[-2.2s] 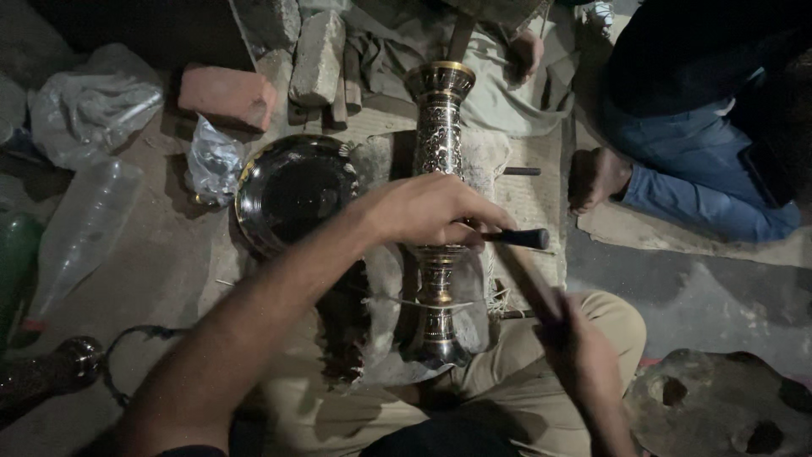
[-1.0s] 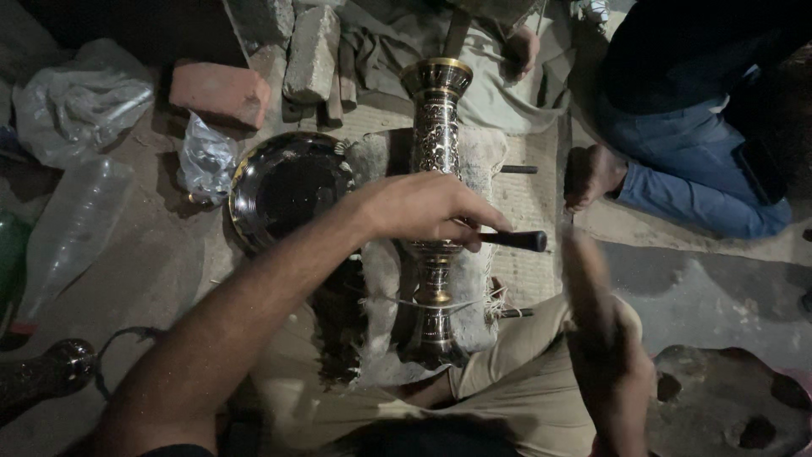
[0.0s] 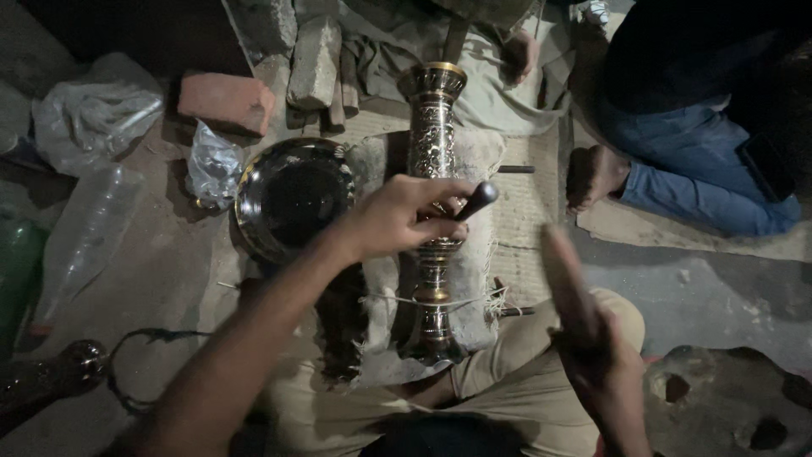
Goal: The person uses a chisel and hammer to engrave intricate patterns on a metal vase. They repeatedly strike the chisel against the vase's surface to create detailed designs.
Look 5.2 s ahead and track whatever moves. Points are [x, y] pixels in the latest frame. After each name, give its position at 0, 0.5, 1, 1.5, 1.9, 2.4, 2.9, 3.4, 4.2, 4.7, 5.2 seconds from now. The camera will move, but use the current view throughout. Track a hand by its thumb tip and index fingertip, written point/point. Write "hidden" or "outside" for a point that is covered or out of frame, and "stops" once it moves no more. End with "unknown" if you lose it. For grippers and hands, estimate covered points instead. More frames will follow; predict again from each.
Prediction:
dark metal chisel: [471, 206] [471, 232] [471, 233] [470, 234] [471, 232] [487, 220] [493, 225] [493, 229] [494, 229] [504, 229] [503, 231]
flat wooden mallet stick: [572, 289] [653, 264] [617, 266] [589, 275] [638, 293] [566, 262] [596, 256] [577, 262] [624, 292] [615, 283] [587, 277]
left hand: [461, 232]/[484, 197] [458, 250]/[483, 224] [457, 250]/[487, 221] [456, 253]/[486, 227] [452, 249]/[484, 222] [470, 242]/[497, 212] [475, 240]/[502, 213] [469, 242]/[499, 216] [471, 245]/[505, 224] [476, 237]/[511, 217] [479, 242]/[515, 219]
right hand: [553, 331]/[587, 303] [578, 294]/[602, 283] [577, 297]/[614, 270] [591, 299]/[621, 272] [599, 302]/[626, 280] [585, 307]/[604, 268] [593, 292]/[622, 265] [597, 297]/[623, 266] [592, 311]/[621, 277] [581, 320]/[614, 284] [596, 324]/[623, 293]

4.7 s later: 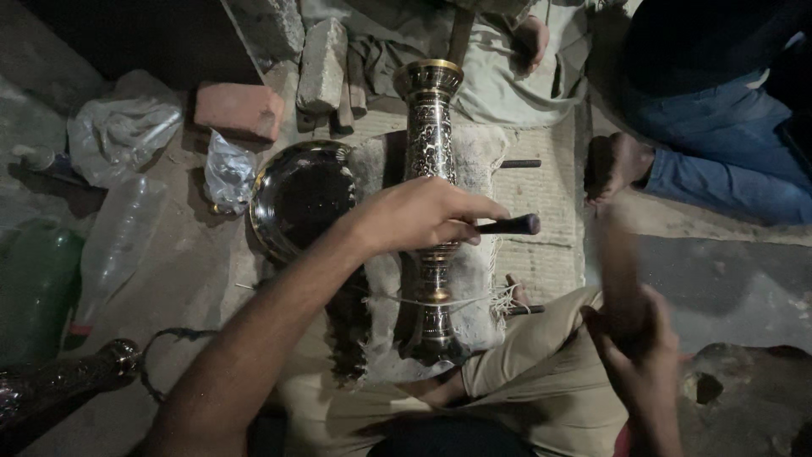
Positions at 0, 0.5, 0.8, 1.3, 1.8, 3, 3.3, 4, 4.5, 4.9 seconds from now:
dark metal chisel: [500, 227] [499, 230] [409, 170] [474, 217] [490, 229] [489, 232] [489, 232] [498, 230] stops
flat wooden mallet stick: [622, 279] [594, 274] [459, 395] [509, 344] [648, 293] [581, 288] [639, 304] [618, 303] [580, 291] [557, 317]
left hand: [472, 236]/[507, 215] [474, 241]/[510, 217] [422, 199]/[429, 153] [459, 241]/[484, 207] [466, 244]/[497, 222] [462, 245]/[495, 225] [463, 241]/[498, 219] [469, 239]/[503, 220] [475, 237]/[512, 216] [476, 248]/[509, 219]
right hand: [586, 318]/[621, 281] [603, 322]/[631, 289] [515, 375]/[501, 352] [496, 363]/[515, 316] [559, 324]/[604, 293] [566, 335]/[599, 303] [573, 339]/[604, 305] [566, 339]/[601, 310] [575, 348]/[612, 308] [530, 375]/[559, 330]

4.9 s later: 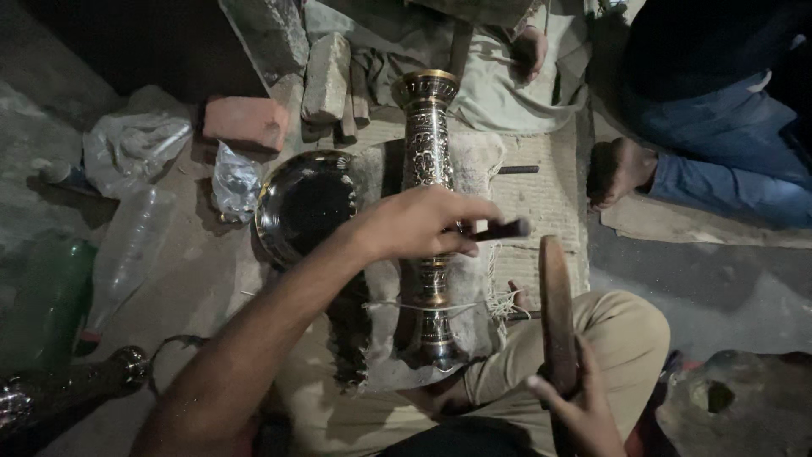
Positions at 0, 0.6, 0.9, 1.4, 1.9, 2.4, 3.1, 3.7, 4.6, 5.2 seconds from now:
dark metal chisel: [495, 232] [503, 249] [502, 249] [500, 251] [502, 249] [507, 247] [412, 214] [407, 224] [407, 227] [410, 250]
flat wooden mallet stick: [560, 324] [580, 316] [590, 334] [593, 328] [571, 314] [616, 325] [551, 267] [497, 196] [497, 199] [510, 215]
left hand: [474, 254]/[506, 225] [479, 264]/[505, 247] [476, 263]/[503, 243] [476, 261]/[507, 245] [474, 261]/[504, 248] [482, 263]/[509, 245] [435, 230]/[420, 210] [435, 230]/[415, 222] [434, 228]/[418, 220] [428, 236]/[412, 220]
right hand: [533, 382]/[562, 337] [546, 349]/[572, 326] [546, 346]/[584, 315] [555, 349]/[591, 324] [557, 351]/[589, 327] [565, 352]/[605, 327] [559, 321]/[578, 268] [597, 222]/[567, 161] [593, 228]/[559, 161] [618, 223]/[580, 163]

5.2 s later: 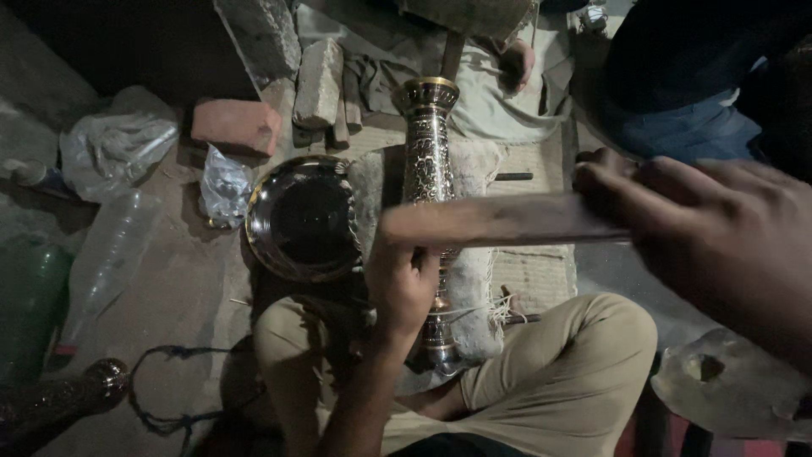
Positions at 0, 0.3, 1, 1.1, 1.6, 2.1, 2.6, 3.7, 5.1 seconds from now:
dark metal chisel: [417, 256] [419, 254] [351, 250] [362, 236] [406, 229] [412, 229] [410, 227] [417, 220] [427, 237]
flat wooden mallet stick: [520, 221] [538, 224] [462, 386] [454, 400] [536, 215] [543, 156] [498, 199] [514, 190] [550, 203]
left hand: [436, 242]/[420, 226] [439, 241]/[427, 233] [377, 263]/[357, 241] [391, 251]/[371, 229] [432, 237]/[417, 222] [436, 238]/[417, 217] [431, 236]/[418, 220] [435, 236]/[426, 225] [450, 239]/[437, 219]
right hand: [625, 229]/[590, 171] [645, 241]/[601, 182] [466, 387]/[442, 384] [482, 381]/[459, 364] [564, 262]/[578, 215] [580, 209]/[569, 147] [595, 225]/[561, 158] [604, 210]/[574, 157] [614, 219]/[600, 162]

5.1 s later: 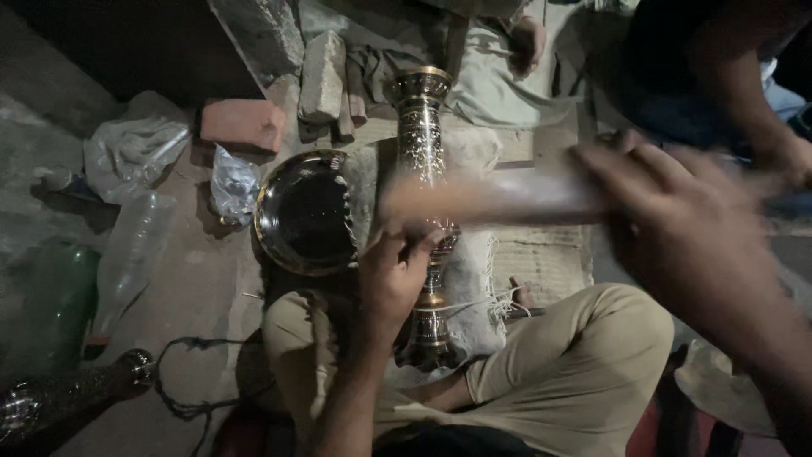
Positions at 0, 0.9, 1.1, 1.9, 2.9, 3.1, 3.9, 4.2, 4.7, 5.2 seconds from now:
dark metal chisel: [412, 234] [411, 240] [412, 235] [417, 230] [381, 204] [438, 211] [483, 255] stops
flat wooden mallet stick: [533, 197] [537, 203] [537, 202] [546, 201] [447, 403] [448, 408] [565, 306] [604, 342] [578, 318] [655, 349]
left hand: [437, 235]/[422, 215] [429, 236]/[420, 218] [432, 236]/[425, 220] [438, 238]/[423, 218] [407, 240]/[388, 205] [445, 241]/[446, 197] [450, 254]/[483, 246] [451, 255]/[484, 248] [448, 256]/[481, 247] [455, 256]/[486, 250]
right hand: [602, 211]/[582, 152] [597, 213]/[554, 157] [598, 223]/[567, 157] [640, 217]/[610, 148] [474, 376]/[447, 359] [487, 386]/[458, 363] [563, 349]/[594, 310] [564, 358]/[620, 319] [565, 339]/[599, 305] [571, 345]/[592, 335]

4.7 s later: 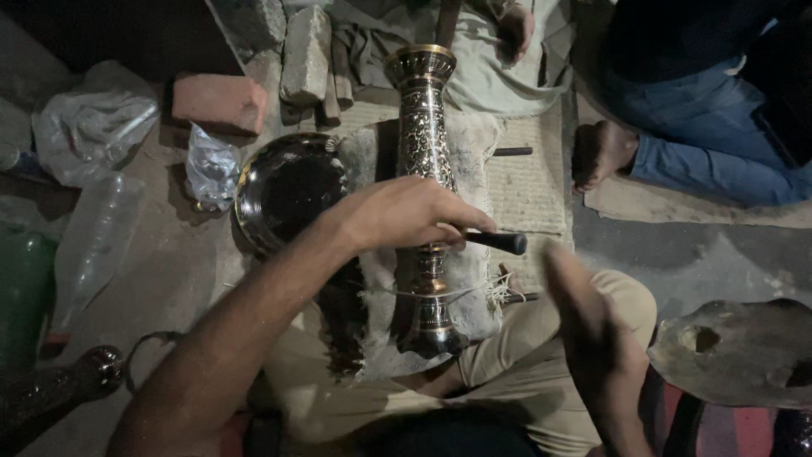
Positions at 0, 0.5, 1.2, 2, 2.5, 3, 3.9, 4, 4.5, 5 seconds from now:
dark metal chisel: [490, 239] [496, 238] [393, 204] [413, 219] [407, 233] [403, 242] [409, 238] [401, 238] [361, 240] [349, 212]
flat wooden mallet stick: [580, 302] [654, 329] [488, 351] [574, 210] [527, 201] [506, 203] [541, 209] [534, 224] [568, 243] [459, 378]
left hand: [458, 241]/[490, 233] [465, 242]/[496, 236] [411, 230]/[410, 192] [441, 221]/[421, 208] [430, 223]/[415, 212] [427, 224]/[416, 207] [430, 222]/[420, 204] [430, 223]/[421, 207] [406, 230]/[385, 227] [380, 229]/[360, 197]
right hand: [568, 322]/[600, 289] [573, 328]/[592, 318] [507, 368]/[510, 336] [614, 232]/[594, 188] [620, 217]/[585, 155] [615, 228]/[575, 159] [656, 228]/[612, 167] [637, 242]/[605, 171] [675, 285]/[628, 221] [473, 351]/[439, 339]

